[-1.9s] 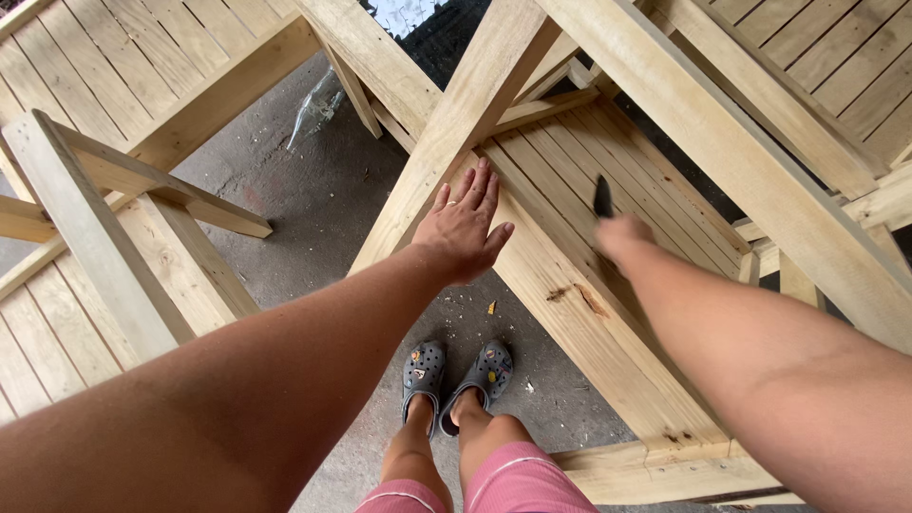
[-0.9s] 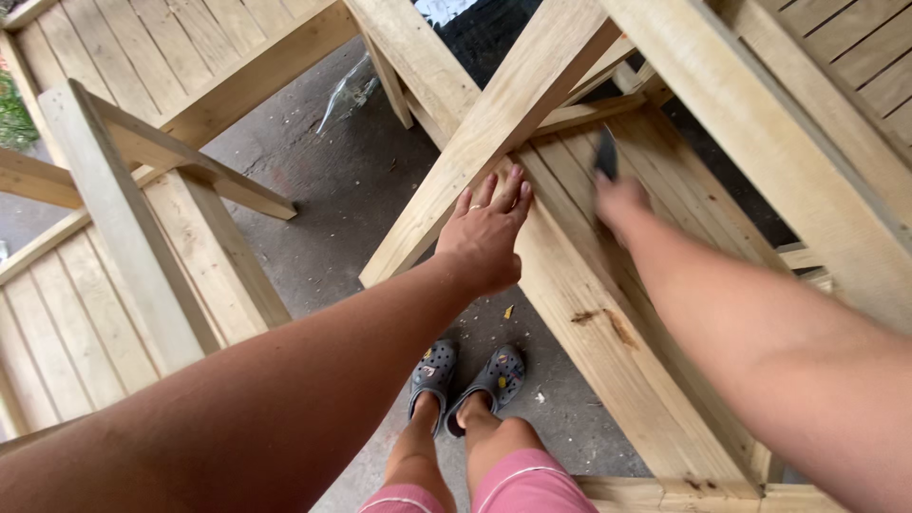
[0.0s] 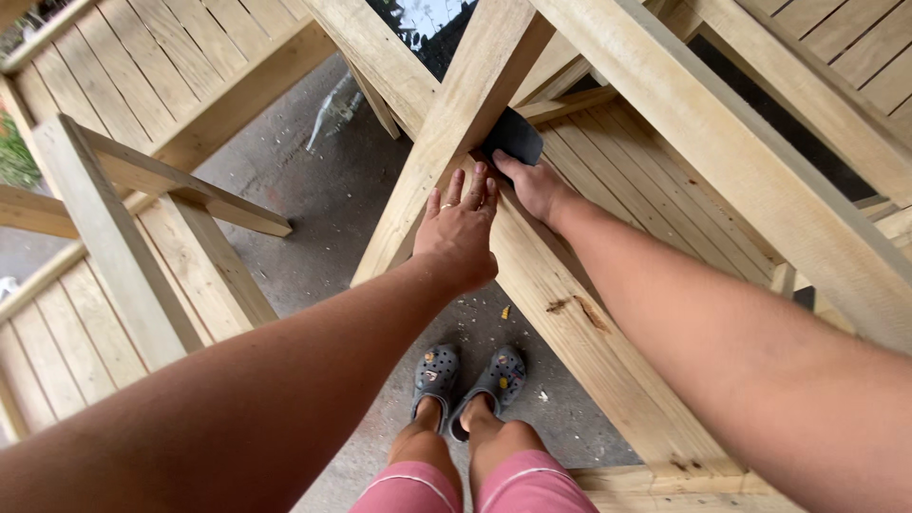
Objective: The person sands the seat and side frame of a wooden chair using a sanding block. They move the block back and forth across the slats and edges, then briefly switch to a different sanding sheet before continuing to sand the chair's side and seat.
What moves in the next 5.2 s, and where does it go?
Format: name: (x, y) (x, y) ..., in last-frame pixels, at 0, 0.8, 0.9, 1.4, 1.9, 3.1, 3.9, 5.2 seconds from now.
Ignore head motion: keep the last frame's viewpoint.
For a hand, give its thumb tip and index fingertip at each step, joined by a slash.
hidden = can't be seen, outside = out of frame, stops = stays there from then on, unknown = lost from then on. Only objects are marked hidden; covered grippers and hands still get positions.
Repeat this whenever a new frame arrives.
dark sandpaper sheet: (512, 140) (519, 269) (608, 335) (593, 364) (598, 368) (611, 333) (609, 313) (508, 252)
left hand: (473, 255)/(492, 181) (437, 229)/(465, 168) (439, 231)/(457, 171) (466, 284)/(473, 229) (481, 318)/(491, 266) (477, 366)/(489, 263) (459, 331)/(470, 224) (474, 338)/(476, 217)
right hand: (500, 163)/(501, 174) (516, 286)/(530, 308) (597, 350)/(604, 382) (584, 366)/(595, 392) (581, 374)/(592, 407) (597, 363)/(610, 374) (602, 342)/(613, 357) (516, 285)/(523, 304)

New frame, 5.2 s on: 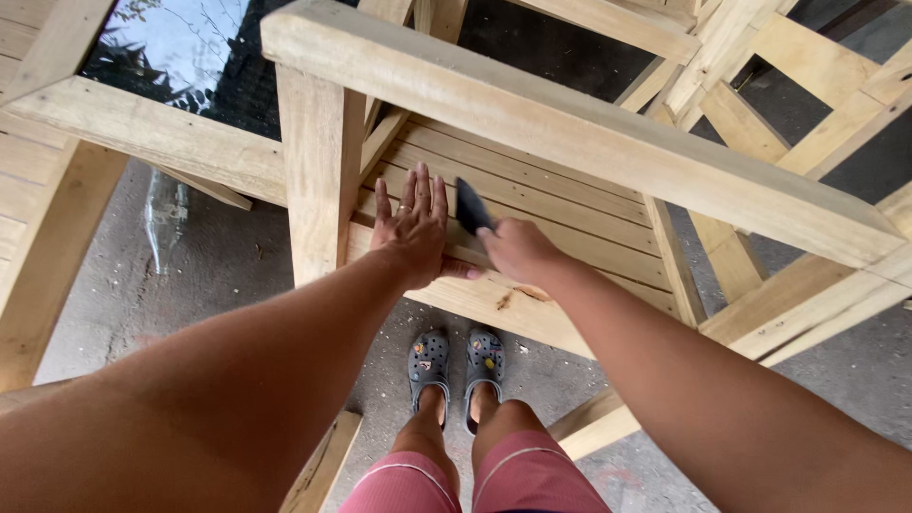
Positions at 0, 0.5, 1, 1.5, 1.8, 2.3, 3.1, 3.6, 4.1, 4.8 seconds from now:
dark sandpaper sheet: (472, 208) (464, 204) (468, 198) (479, 188) (606, 228) (596, 233) (552, 230) (553, 239) (574, 246) (513, 223)
left hand: (481, 278)/(437, 176) (484, 262)/(443, 162) (495, 246)/(437, 156) (505, 255)/(441, 153) (496, 254)/(436, 157) (495, 258)/(437, 159) (481, 261)/(419, 159) (476, 262)/(415, 159) (476, 259)/(414, 158) (482, 263)/(417, 161)
right hand: (491, 232)/(502, 249) (476, 218)/(499, 237) (483, 221)/(501, 236) (499, 214)/(518, 222) (603, 238)/(627, 244) (588, 246)/(614, 265) (552, 250)/(570, 262) (552, 265)/(558, 264) (565, 269)/(559, 275) (516, 250)/(529, 266)

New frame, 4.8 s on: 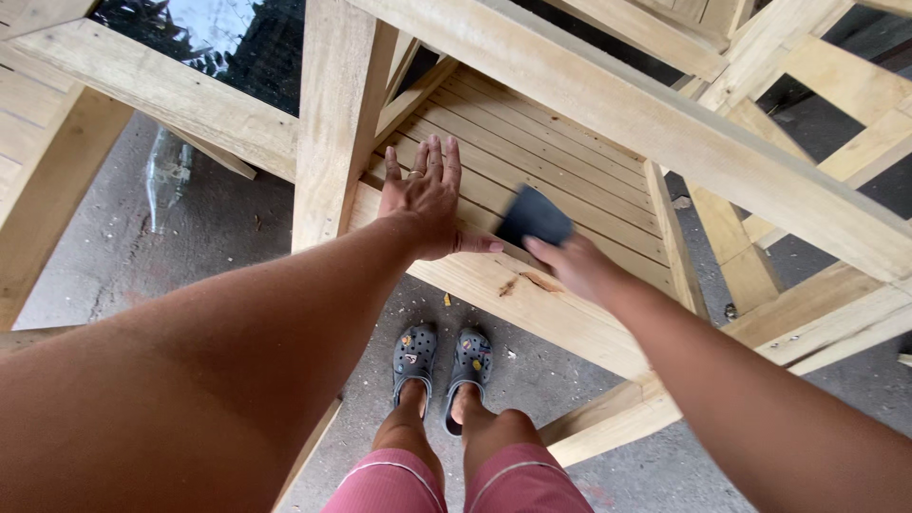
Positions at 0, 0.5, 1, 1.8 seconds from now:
left hand: (504, 255)/(450, 142) (513, 252)/(459, 142) (506, 257)/(446, 144) (523, 273)/(482, 154)
right hand: (533, 248)/(542, 267) (537, 243)/(546, 265) (539, 247)/(556, 277) (555, 246)/(570, 270)

